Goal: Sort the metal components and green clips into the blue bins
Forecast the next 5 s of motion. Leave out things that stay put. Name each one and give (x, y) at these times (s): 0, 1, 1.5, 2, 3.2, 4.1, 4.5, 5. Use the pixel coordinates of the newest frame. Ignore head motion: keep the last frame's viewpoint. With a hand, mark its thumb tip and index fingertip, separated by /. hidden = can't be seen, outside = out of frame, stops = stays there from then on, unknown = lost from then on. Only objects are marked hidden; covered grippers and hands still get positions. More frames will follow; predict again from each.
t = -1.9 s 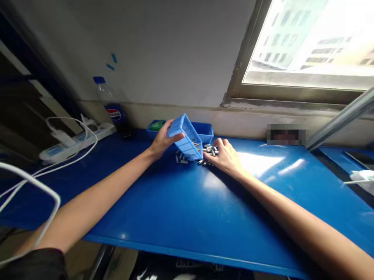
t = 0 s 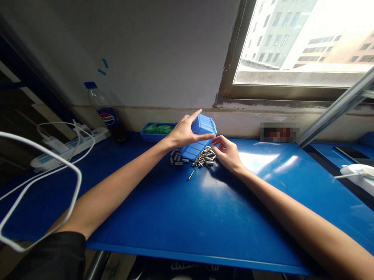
blue plastic bin: (200, 136) (220, 122) (221, 132) (226, 134) stops
blue plastic bin: (157, 132) (157, 132) (157, 132) (157, 132) (146, 132) (159, 131) (187, 124) (196, 134)
heap of small green bags: (158, 128) (158, 128) (158, 128) (158, 128) (149, 128) (174, 130) hidden hidden
left hand: (213, 138)/(202, 111) (190, 127)/(194, 127) (199, 144)/(202, 138) (200, 145)/(202, 138) (167, 147)/(166, 153) (185, 140)/(185, 126) (201, 142)/(186, 111) (205, 149)/(197, 118)
right hand: (213, 148)/(212, 144) (225, 129)/(224, 130) (227, 137)/(224, 132) (222, 144)/(220, 136) (167, 137)/(168, 138) (175, 148)/(175, 123) (204, 139)/(192, 132) (211, 139)/(202, 145)

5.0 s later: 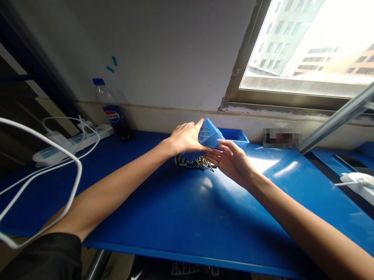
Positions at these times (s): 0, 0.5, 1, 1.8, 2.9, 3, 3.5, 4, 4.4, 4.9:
blue plastic bin: (207, 136) (209, 142) (203, 138) (156, 116) (157, 132) stops
small green bag: hidden hidden hidden hidden hidden hidden hidden hidden (207, 140) (175, 122)
left hand: (211, 151)/(202, 120) (215, 154)/(206, 125) (208, 147)/(199, 120) (168, 128)/(168, 129) (200, 137)/(196, 141) (201, 137)/(196, 141) (199, 152)/(191, 149) (201, 153)/(197, 150) (205, 146)/(201, 146) (175, 125)/(172, 125)
right hand: (218, 142)/(209, 147) (221, 136)/(219, 150) (223, 144)/(227, 162) (172, 132)/(174, 131) (226, 140)/(235, 153) (224, 145)/(231, 156) (215, 156)/(211, 146) (215, 154)/(212, 143) (209, 146)/(209, 143) (207, 143)/(207, 139)

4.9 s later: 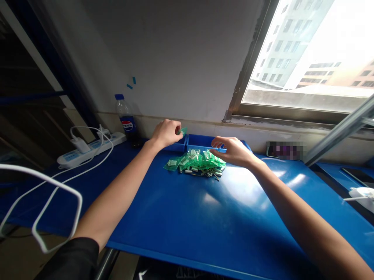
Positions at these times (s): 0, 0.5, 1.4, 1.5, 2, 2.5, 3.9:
small green bag: hidden (219, 158) (214, 143) (213, 144) (182, 131) hidden hidden
left hand: (183, 135)/(180, 135) (200, 146)/(199, 146) (209, 146)/(208, 145) (211, 147)/(209, 149) (182, 135)/(179, 136) (203, 151)/(202, 151) (190, 138)/(188, 136)
right hand: (212, 151)/(212, 148) (223, 162)/(211, 153) (219, 143)/(218, 134) (218, 143)/(216, 134) (229, 161)/(229, 158) (237, 162)/(230, 157) (219, 164)/(209, 155)

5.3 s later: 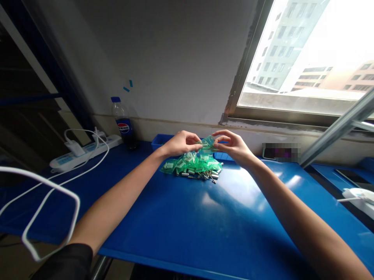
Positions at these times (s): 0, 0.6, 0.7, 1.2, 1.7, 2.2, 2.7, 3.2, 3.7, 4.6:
small green bag: hidden hidden (210, 159) (206, 144) (190, 138) hidden hidden hidden hidden hidden
small green bag: hidden hidden hidden hidden hidden (209, 161) (208, 145) (180, 130) hidden hidden
left hand: (205, 148)/(203, 149) (185, 142)/(182, 140) (192, 147)/(192, 145) (204, 150)/(201, 149) (188, 139)/(185, 139) (190, 143)/(188, 143) (205, 151)/(201, 151) (180, 137)/(177, 137) (190, 142)/(185, 142) (202, 147)/(198, 147)
right hand: (213, 145)/(213, 137) (213, 161)/(203, 155) (214, 158)/(205, 156) (210, 150)/(210, 142) (213, 162)/(208, 155) (217, 162)/(205, 157) (213, 149)/(213, 142) (215, 165)/(211, 158) unknown

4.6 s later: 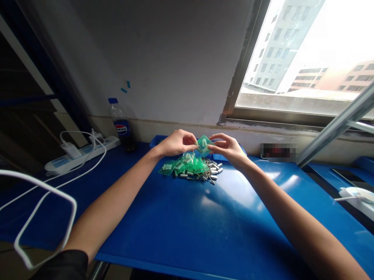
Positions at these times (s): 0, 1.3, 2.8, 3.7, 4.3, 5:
small green bag: hidden hidden (197, 163) (198, 159) (194, 146) hidden
left hand: (200, 148)/(197, 148) (193, 152)/(197, 152) (194, 164)/(199, 162) (192, 157)/(200, 151) (192, 147)/(194, 141) (195, 148)/(195, 147)
right hand: (208, 147)/(210, 141) (199, 160)/(197, 152) (203, 164)/(201, 163) (205, 159)/(204, 156) (199, 157)/(202, 156) (203, 157)/(198, 158)

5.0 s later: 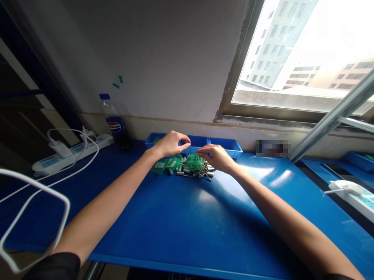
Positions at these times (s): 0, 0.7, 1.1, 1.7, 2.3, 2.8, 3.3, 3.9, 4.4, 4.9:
small green bag: hidden (195, 148) (173, 141) hidden hidden hidden hidden hidden hidden hidden
small green bag: hidden hidden hidden (198, 162) (198, 149) (172, 138) hidden hidden hidden hidden
small green bag: hidden hidden hidden hidden hidden hidden (192, 161) (197, 149) (193, 145) hidden
left hand: (191, 145)/(191, 144) (193, 148)/(190, 144) (175, 141)/(175, 139) (186, 143)/(185, 143) (199, 152)/(195, 145) (171, 136)/(173, 133) (188, 143)/(189, 143) (199, 148)/(197, 143) (193, 143)/(191, 139) (179, 147)/(179, 143)
right hand: (199, 154)/(195, 155) (197, 149)/(199, 146) (194, 165)/(190, 160) (198, 154)/(196, 157) (201, 143)/(200, 146) (193, 168)/(190, 160) (197, 162)/(194, 162) (200, 145)/(199, 146) (201, 144)/(202, 145) (200, 147)/(200, 148)

